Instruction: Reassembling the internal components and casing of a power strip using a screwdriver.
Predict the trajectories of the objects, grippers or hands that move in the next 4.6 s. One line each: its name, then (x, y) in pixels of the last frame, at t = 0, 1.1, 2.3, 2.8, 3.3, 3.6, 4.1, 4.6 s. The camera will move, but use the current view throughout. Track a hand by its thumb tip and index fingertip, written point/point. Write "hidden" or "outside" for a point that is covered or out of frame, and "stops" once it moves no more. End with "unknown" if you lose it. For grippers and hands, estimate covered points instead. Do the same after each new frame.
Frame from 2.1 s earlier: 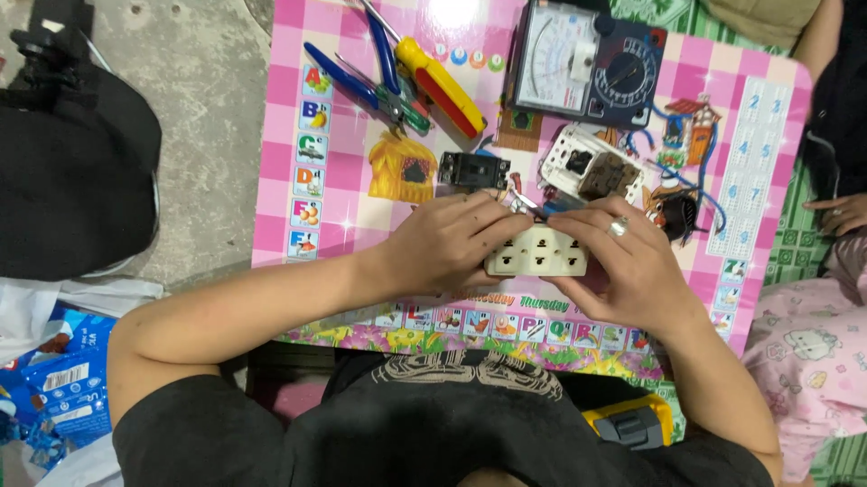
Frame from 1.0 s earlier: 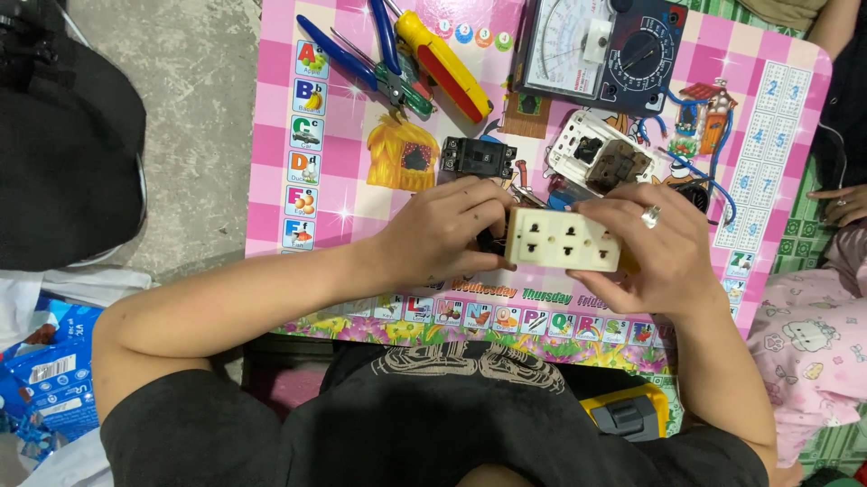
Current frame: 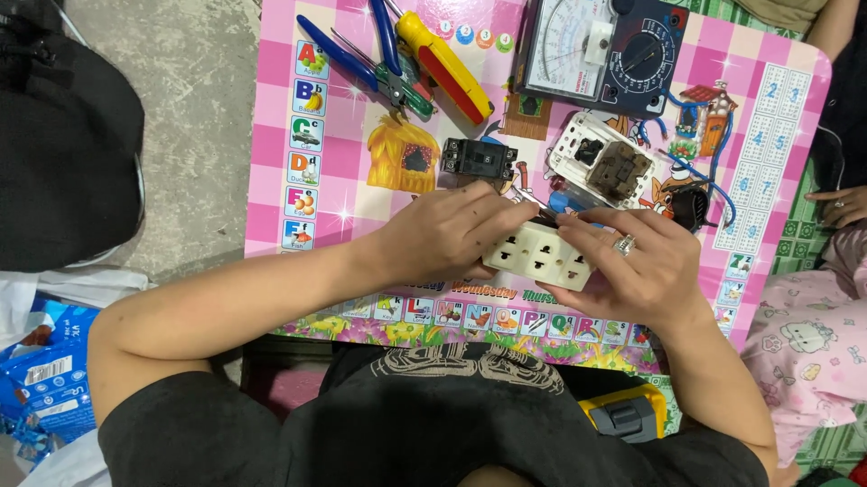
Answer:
cream power strip with black base: (539, 254) (535, 252) (536, 253) (536, 249) (535, 248) (537, 246) (534, 254) (518, 252)
long red and yellow screwdriver: (539, 204) (539, 204) (539, 204) (539, 204) (539, 204) (539, 204) (539, 204) (613, 245)
left hand: (522, 270)/(541, 202) (516, 262)/(537, 213) (516, 262)/(539, 213) (516, 263)/(532, 217) (512, 264)/(523, 216) (508, 262)/(524, 213) (529, 275)/(567, 215) (514, 279)/(554, 205)
right hand: (547, 272)/(562, 232) (546, 268)/(560, 229) (548, 271)/(563, 231) (549, 264)/(563, 228) (550, 262)/(562, 228) (552, 260)/(564, 225) (533, 271)/(554, 228) (594, 240)/(599, 241)

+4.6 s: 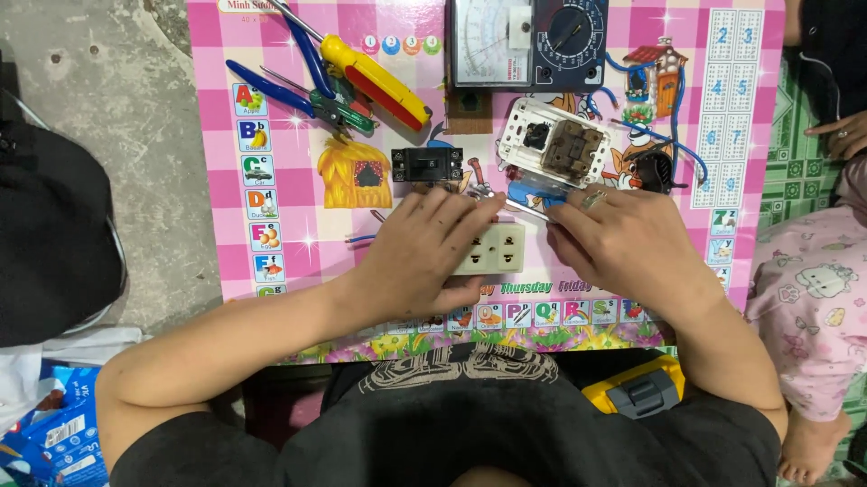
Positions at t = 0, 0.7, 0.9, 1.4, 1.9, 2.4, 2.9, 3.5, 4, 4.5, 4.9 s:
cream power strip with black base: (480, 249) (496, 227) (495, 227) (484, 231) (484, 231) (484, 231) (484, 231) (488, 239) (493, 222) (487, 234) (486, 250)
long red and yellow screwdriver: (569, 227) (761, 206) (787, 194) (775, 195) (750, 191) (671, 204) (565, 216) (547, 240) (546, 223) (545, 235) (561, 241)
left hand: (481, 277)/(503, 198) (503, 250)/(507, 223) (502, 249)/(507, 223) (512, 352)/(506, 345) (501, 336)/(481, 331) (516, 329)/(491, 330) (516, 332)/(494, 330) (486, 299)/(485, 286) (475, 265)/(476, 268) (485, 264)/(499, 203) (481, 285)/(479, 235)
right hand: (557, 225)/(563, 224) (761, 209)/(756, 199) (790, 191)/(824, 169) (775, 200)/(862, 158) (779, 187)/(814, 152) (653, 184)/(648, 165) (549, 209)/(540, 193) (542, 229)/(525, 192) (544, 207)/(530, 178) (539, 222)/(529, 194) (555, 222)/(537, 196)

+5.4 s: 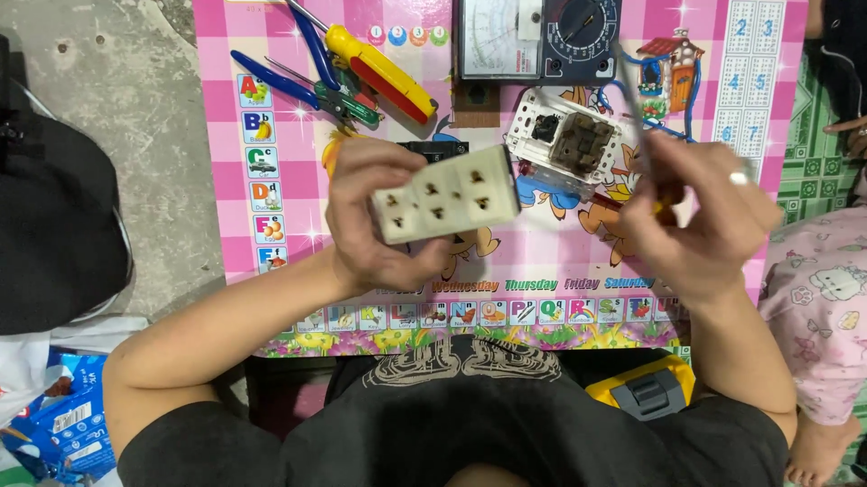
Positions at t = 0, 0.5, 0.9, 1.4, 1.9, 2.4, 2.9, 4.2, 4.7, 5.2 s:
cream power strip with black base: (446, 196) (399, 156) (395, 158) (421, 236) (495, 301) (499, 281) (496, 262) stops
long red and yellow screwdriver: (649, 156) (707, 135) (664, 175) (722, 174) (716, 158) (726, 160) (727, 188) (694, 223) (690, 229) (688, 279)
left hand: (444, 231)/(402, 181) (384, 200)/(361, 138) (391, 215)/(366, 137) (397, 273)/(408, 212) (500, 300)/(513, 297) (486, 306)/(515, 264) (489, 295)/(510, 232) (494, 242)/(501, 228) (495, 251)/(497, 239) (497, 259)/(504, 240)
right hand: (651, 174)/(655, 138) (726, 141)/(681, 118) (706, 167)/(661, 162) (741, 175)/(713, 165) (658, 171)/(670, 193) (677, 146)/(647, 160) (624, 162)/(642, 187) (649, 215)/(614, 227) (670, 203)/(608, 230) (661, 260)/(593, 252)

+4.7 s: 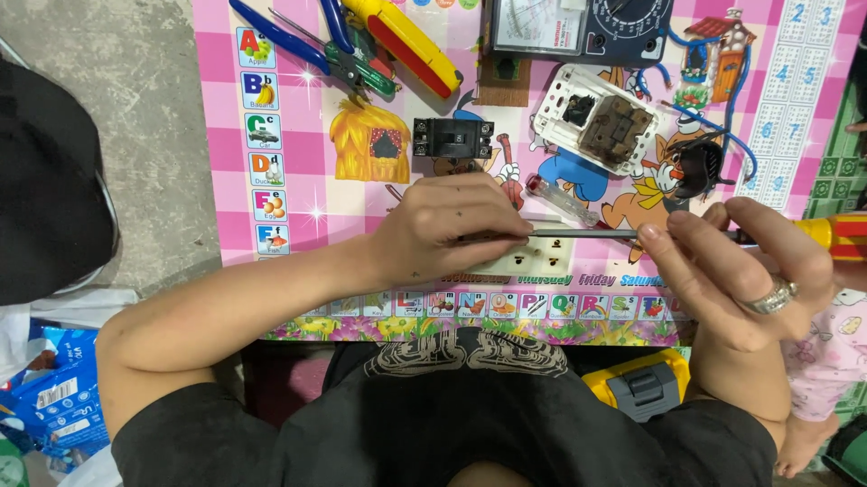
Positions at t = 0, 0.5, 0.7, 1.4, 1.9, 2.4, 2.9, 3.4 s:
cream power strip with black base: (520, 250) (538, 246) (542, 248) (516, 260) (518, 266) (529, 261) (527, 271) (533, 284)
long red and yellow screwdriver: (738, 235) (734, 291) (734, 285) (737, 281) (745, 291) (727, 289) (652, 291) (618, 287)
left hand: (525, 247)/(529, 235) (528, 256)/(538, 237) (526, 258)/(546, 244) (507, 279)/(545, 242) (520, 249)/(540, 215) (518, 250)/(545, 224) (511, 255)/(538, 233) (514, 268)/(528, 255)
right hand: (717, 206)/(646, 230) (705, 267)/(629, 253) (722, 260)/(630, 256) (697, 251)/(615, 252) (725, 276)/(627, 256) (617, 295)/(610, 253) (642, 278)/(615, 273) (590, 294)/(568, 262)

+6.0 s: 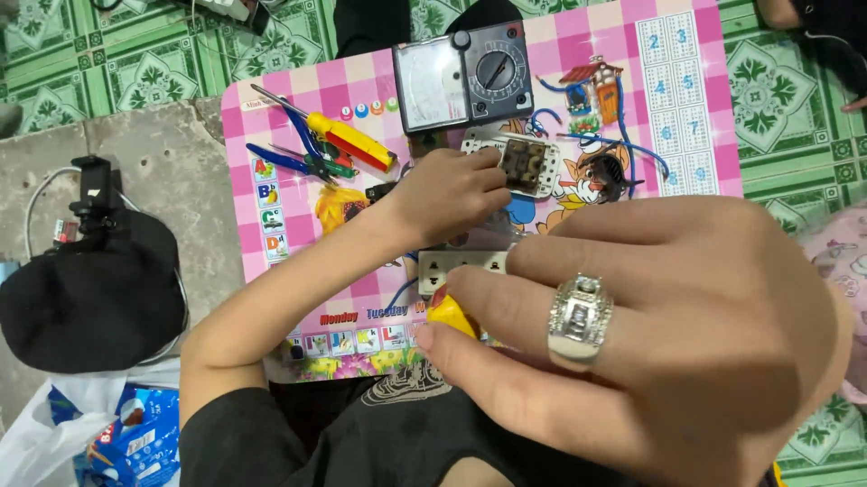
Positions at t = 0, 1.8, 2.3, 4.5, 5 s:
cream power strip with black base: (465, 272) (352, 273) (359, 271) stops
long red and yellow screwdriver: (451, 314) (501, 248) (526, 242) (484, 250) (501, 251)
left hand: (490, 194)/(486, 202) (432, 284)/(416, 258) stops
right hand: (490, 411)/(425, 340) (613, 240)/(592, 192) (662, 269)/(603, 244) (608, 280)/(552, 235) (641, 285)/(586, 234)

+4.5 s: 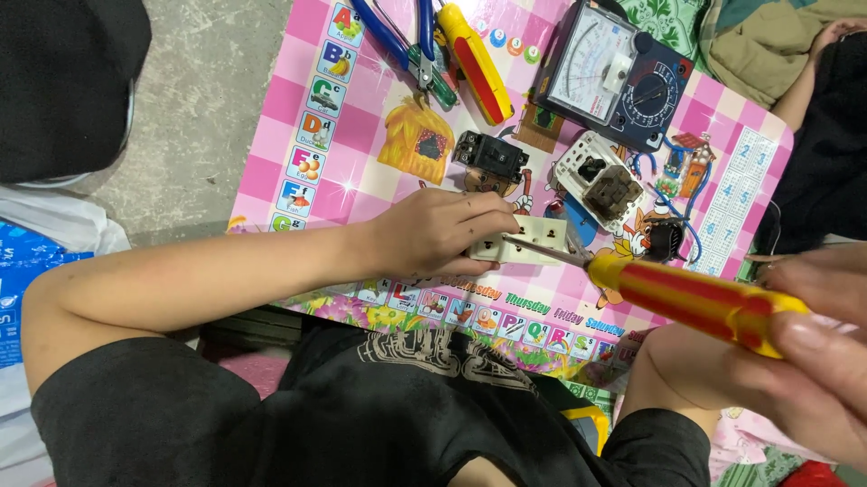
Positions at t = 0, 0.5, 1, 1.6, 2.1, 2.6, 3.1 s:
right hand: (762, 367)/(770, 315) (761, 376)/(795, 328) (752, 389)/(793, 317) (753, 377)/(772, 305) (779, 339)/(758, 278) (735, 367)/(762, 298) (762, 357)/(750, 293)

